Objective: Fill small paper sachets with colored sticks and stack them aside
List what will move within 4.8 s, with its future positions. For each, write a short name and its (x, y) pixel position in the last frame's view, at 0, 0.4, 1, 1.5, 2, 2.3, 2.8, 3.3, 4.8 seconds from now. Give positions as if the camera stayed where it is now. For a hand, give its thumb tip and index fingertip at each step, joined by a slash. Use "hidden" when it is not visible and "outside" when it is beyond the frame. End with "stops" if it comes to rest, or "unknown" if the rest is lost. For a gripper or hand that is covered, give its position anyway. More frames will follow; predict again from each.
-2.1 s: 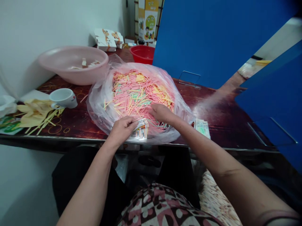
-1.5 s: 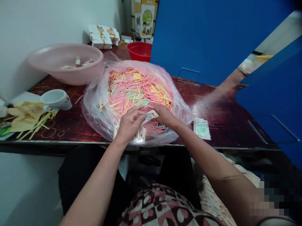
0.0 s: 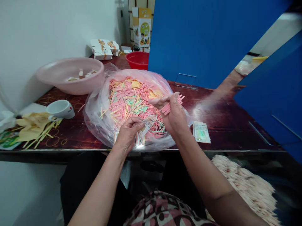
small printed sachet: (147, 126) (149, 125) (147, 128) (145, 128) (146, 120) (147, 124) (203, 124) (200, 129) (198, 134)
small printed sachet: hidden hidden hidden hidden hidden hidden hidden (134, 135) (143, 133)
bunch of pink sticks: (171, 105) (159, 113) (152, 120) hidden hidden hidden hidden hidden hidden
left hand: (147, 124)/(141, 123) (148, 124)/(142, 125) (149, 125)/(143, 126) (147, 123)/(141, 124) (150, 124)/(144, 117) (151, 124)/(146, 121) (134, 133)/(134, 133) (131, 134)/(132, 135) (138, 132)/(139, 135)
right hand: (176, 91)/(156, 100) (165, 97)/(150, 107) (152, 106)/(140, 116) (145, 112)/(138, 109) (148, 117)/(148, 109) (148, 118)/(147, 117) (203, 121)/(200, 124) (202, 128)/(204, 124) (151, 121)/(151, 125)

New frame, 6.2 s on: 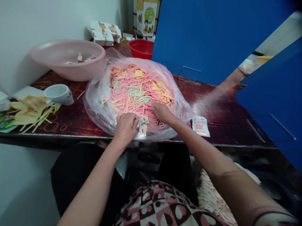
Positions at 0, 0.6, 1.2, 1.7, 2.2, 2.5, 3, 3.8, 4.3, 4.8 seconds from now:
small printed sachet: (143, 121) (143, 117) (146, 114) (147, 114) (146, 116) (146, 116) (148, 112) (150, 114) stops
bunch of pink sticks: (151, 112) (152, 110) (166, 100) (161, 104) (150, 112) hidden hidden hidden hidden hidden
small bunch of mixed-color sticks: hidden hidden hidden hidden hidden hidden (164, 115) (169, 102) (155, 108) hidden
left hand: (136, 120)/(137, 124) (136, 116)/(137, 119) (141, 115)/(140, 119) (143, 113)/(142, 118) (142, 113)/(141, 116) (141, 112)/(141, 116) (140, 113)/(141, 116) (143, 113)/(143, 117) (144, 113)/(144, 118) (146, 113)/(145, 118)
right hand: (151, 108)/(150, 110) (150, 105)/(150, 108) (166, 92)/(164, 94) (162, 99)/(152, 98) (149, 103)/(146, 99) (148, 103)/(141, 104) (164, 115)/(166, 118) (166, 100)/(166, 103) (152, 108)/(153, 110) (155, 107)/(150, 100)

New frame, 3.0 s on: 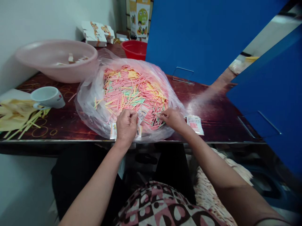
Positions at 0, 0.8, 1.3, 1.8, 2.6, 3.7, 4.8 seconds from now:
small printed sachet: (142, 114) (144, 115) (143, 118) (143, 117) (145, 121) (150, 116) (190, 125)
small bunch of mixed-color sticks: (159, 116) (163, 103) (150, 109) hidden hidden hidden hidden
left hand: (135, 115)/(135, 118) (137, 115)/(138, 119) (139, 114)/(138, 119) (140, 114)/(139, 119) (142, 115)/(142, 121) (148, 120)/(144, 115) (126, 125)/(126, 127)
right hand: (160, 116)/(162, 119) (160, 101)/(160, 104) (146, 109)/(147, 111) (148, 108)/(143, 101) (153, 99)/(148, 91) (150, 116)/(149, 118) (168, 120)/(165, 118)

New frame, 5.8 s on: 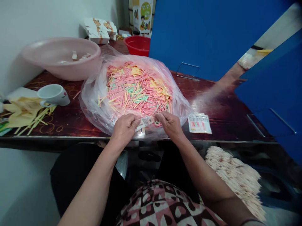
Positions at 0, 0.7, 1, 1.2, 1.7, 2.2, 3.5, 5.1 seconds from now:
small printed sachet: (145, 122) (147, 130) (147, 129) (147, 128) (147, 128) (148, 126) (141, 100) (148, 111)
left hand: (140, 121)/(141, 125) (142, 127)/(142, 130) (142, 125)/(141, 130) (142, 125)/(140, 130) (142, 125)/(140, 130) (142, 122)/(141, 127) (141, 100)/(139, 106) (146, 108)/(144, 108)
right hand: (155, 115)/(155, 121) (153, 122)/(150, 122) (148, 119)/(149, 118) (149, 118)/(148, 117) (147, 117)/(147, 115) (153, 108)/(156, 113) (150, 104)/(153, 111) (148, 106)/(156, 112)

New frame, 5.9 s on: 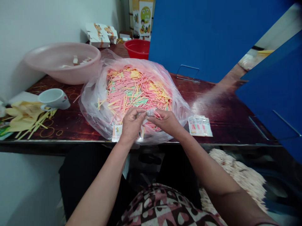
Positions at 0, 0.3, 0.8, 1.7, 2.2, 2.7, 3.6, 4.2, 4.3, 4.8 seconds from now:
small printed sachet: (149, 114) (146, 114) (148, 117) (149, 118) (146, 114) (149, 114) (206, 120) (203, 126) stops
small printed sachet: hidden hidden hidden hidden hidden hidden hidden (133, 127) (135, 126) (149, 118)
bunch of pink sticks: (158, 116) (161, 110) (177, 94) (158, 108) hidden hidden hidden hidden hidden hidden
left hand: (146, 114)/(145, 114) (144, 112)/(141, 113) (150, 113)/(145, 114) (150, 114)/(145, 116) (147, 111)/(140, 113) (151, 114)/(143, 107) (131, 126)/(131, 126) (130, 124)/(131, 126) (133, 123)/(132, 125) (150, 118)/(148, 112)
right hand: (148, 116)/(156, 121) (154, 109)/(154, 114) (181, 78)/(159, 91) (150, 98)/(142, 101) (150, 101)/(142, 102) (151, 107)/(151, 102) (205, 118)/(203, 118) (184, 119)/(180, 117) (166, 121)/(163, 120) (154, 116)/(156, 117)

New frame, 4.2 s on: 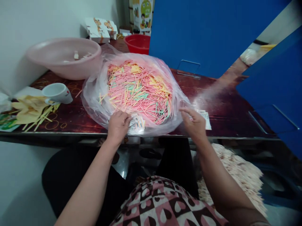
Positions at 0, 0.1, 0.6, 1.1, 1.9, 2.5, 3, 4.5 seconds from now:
small printed sachet: (134, 121) (135, 119) (149, 110) (159, 128) (161, 137) (160, 136) (160, 136) (154, 116)
small bunch of mixed-color sticks: hidden hidden hidden hidden hidden (163, 120) (168, 104) (165, 116)
left hand: (131, 117)/(131, 120) (133, 116)/(132, 118) (150, 111)/(147, 105) (158, 123)/(158, 126) (159, 133)/(159, 136) (159, 133)/(157, 136) (159, 132)/(157, 136) (154, 113)/(149, 114)
right hand: (182, 112)/(179, 110) (165, 113)/(162, 113) (153, 107)/(156, 110) (165, 112)/(162, 114) (161, 119)/(161, 120) (163, 119)/(162, 121) (167, 105)/(167, 108) (162, 110)/(160, 113)

